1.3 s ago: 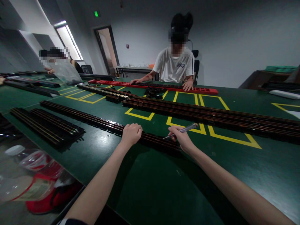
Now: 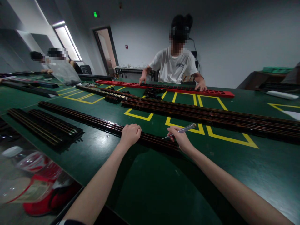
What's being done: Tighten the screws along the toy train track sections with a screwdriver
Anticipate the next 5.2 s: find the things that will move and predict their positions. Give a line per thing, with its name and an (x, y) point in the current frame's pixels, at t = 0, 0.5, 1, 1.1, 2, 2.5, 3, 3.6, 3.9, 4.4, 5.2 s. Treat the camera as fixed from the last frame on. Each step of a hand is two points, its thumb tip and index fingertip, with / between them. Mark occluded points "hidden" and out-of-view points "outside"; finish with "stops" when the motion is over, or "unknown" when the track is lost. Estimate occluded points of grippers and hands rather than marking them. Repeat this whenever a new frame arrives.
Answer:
screwdriver with translucent handle: (180, 131) (181, 131) (181, 131) (181, 131) (183, 133) (189, 135) (195, 134) (195, 135) (197, 139) stops
left hand: (139, 129)/(140, 133) (139, 128)/(140, 133) (138, 129)/(140, 133) (138, 129)/(140, 133) (153, 134)/(150, 136) (152, 134)/(150, 136) (153, 134)/(150, 135) (148, 135)/(146, 131) (131, 130)/(129, 124) (126, 132)/(124, 126) (128, 132)/(126, 127)
right hand: (167, 128)/(169, 136) (167, 128)/(170, 136) (167, 128)/(169, 136) (167, 128)/(169, 136) (169, 130)/(172, 137) (174, 131)/(178, 139) (179, 132)/(182, 139) (180, 131)/(183, 140) (183, 134)/(184, 141) (183, 135)/(183, 142) (186, 132)/(185, 140)

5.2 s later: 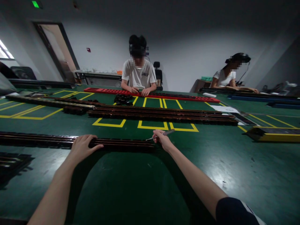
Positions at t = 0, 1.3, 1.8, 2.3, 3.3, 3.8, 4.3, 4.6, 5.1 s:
screwdriver with translucent handle: (162, 134) (136, 152) (135, 153) (136, 152) (135, 155) (135, 153) (136, 153) (136, 153) (139, 150)
long black track section with copper rails: (74, 142) (89, 141) (96, 143) (103, 142) (110, 143) (112, 143) (120, 142) (122, 143) (130, 142)
left hand: (100, 143)/(96, 138) (123, 143)/(115, 139) (125, 144)/(121, 140) (104, 135)/(107, 136) (107, 136)/(109, 137) (106, 136)/(107, 139) (104, 136)/(106, 136) stops
right hand: (153, 130)/(154, 137) (133, 145)/(136, 142) (133, 145)/(134, 142) (140, 145)/(135, 140) (138, 146)/(133, 143) (130, 147)/(134, 143) (139, 144)/(135, 142) (134, 146)/(135, 143) (142, 143)/(137, 142)

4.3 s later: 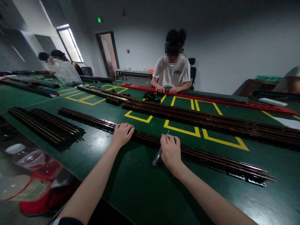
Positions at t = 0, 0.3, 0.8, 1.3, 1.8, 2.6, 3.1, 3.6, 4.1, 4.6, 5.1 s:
screwdriver with translucent handle: (159, 153) (159, 152) (163, 150) (159, 151) (161, 150) (161, 148) (161, 147) (165, 146) (187, 145) (220, 148) (217, 144)
long black track section with copper rails: (145, 137) (147, 138) (154, 140) (156, 140) (159, 140) (164, 140) (168, 140) (173, 141) (179, 139) (181, 135) (182, 131)
left hand: (133, 128)/(134, 129) (133, 128)/(134, 129) (133, 128)/(134, 129) (133, 128)/(135, 127) (134, 128)/(136, 127) (134, 129)/(136, 126) (135, 129)/(136, 126) (140, 134)/(140, 126) (138, 130)/(135, 123) (142, 126)/(138, 120) (147, 122)/(143, 116)
right hand: (164, 145)/(159, 141) (158, 145)/(159, 142) (167, 145)/(162, 141) (161, 145)/(159, 140) (160, 144)/(160, 141) (160, 142)/(162, 138) (167, 144)/(162, 136) (171, 142)/(166, 136) (187, 141)/(189, 137) (209, 143)/(222, 143) (209, 138)/(223, 137)

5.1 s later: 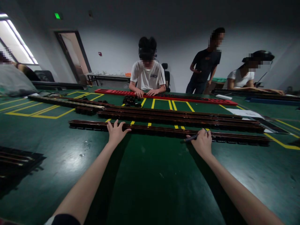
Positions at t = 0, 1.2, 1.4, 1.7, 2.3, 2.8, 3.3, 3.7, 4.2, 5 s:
screwdriver with translucent handle: (194, 137) (194, 131) (193, 131) (193, 131) (193, 132) (193, 132) (193, 132) (190, 132) (169, 140) (168, 142)
long black track section with copper rails: (164, 132) (163, 126) (165, 126) (165, 126) (165, 125) (167, 125) (169, 124) (170, 125) (173, 128) (173, 128)
short black track section with copper rails: (13, 157) (13, 157) (13, 157) (13, 157) (13, 157) (13, 157) (13, 157) (13, 157) outside (59, 157)
left hand: (129, 129)/(124, 123) (134, 124)/(128, 116) (134, 124)/(129, 117) unknown
right hand: (187, 133)/(198, 131) (187, 128)/(198, 124) (187, 128)/(197, 125) (187, 128)/(196, 125) (188, 129)/(197, 125) (188, 130)/(196, 127) (189, 131)/(194, 128) (185, 130)/(189, 128) (164, 137)/(167, 137) (164, 138)/(164, 132)

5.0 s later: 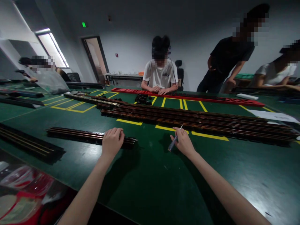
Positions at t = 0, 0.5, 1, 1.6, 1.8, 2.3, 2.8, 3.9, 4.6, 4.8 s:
screwdriver with translucent handle: (175, 139) (172, 146) (172, 155) (182, 148) (186, 148) (186, 148) (172, 153) (191, 153) (198, 154) (195, 150)
short black track section with copper rails: (91, 137) (102, 140) (138, 142) (139, 143) (145, 143) (156, 143) (164, 146) (178, 148) (186, 148) (186, 148)
left hand: (121, 134)/(123, 133) (134, 135)/(132, 137) (157, 135)/(163, 132) (138, 132)/(138, 135) (141, 133)/(139, 137) (142, 133)/(140, 138) (148, 135)/(146, 139) (144, 134)/(143, 137) (137, 130)/(141, 134) (136, 130)/(141, 133)
right hand: (171, 135)/(172, 130) (168, 140)/(170, 141) (173, 147)/(172, 146) (179, 141)/(181, 145) (184, 140)/(187, 144) (184, 140)/(185, 143) (165, 146)/(171, 145) (185, 149)/(186, 150) (193, 148)/(193, 150) (190, 145)/(190, 145)

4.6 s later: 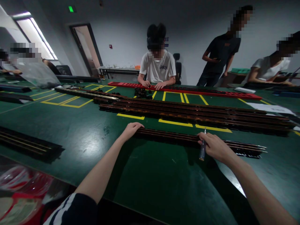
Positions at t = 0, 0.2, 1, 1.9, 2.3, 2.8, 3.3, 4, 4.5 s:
screwdriver with translucent handle: (203, 146) (201, 142) (166, 135) (154, 137) (152, 137) (155, 135) (158, 134) stops
right hand: (198, 141)/(199, 142) (196, 137)/(195, 137) (154, 129)/(149, 134) (143, 136)/(143, 137) (142, 136)/(142, 136) (144, 134)/(145, 137) (146, 133)/(147, 136) (146, 132)/(146, 134) (147, 132)/(146, 134)

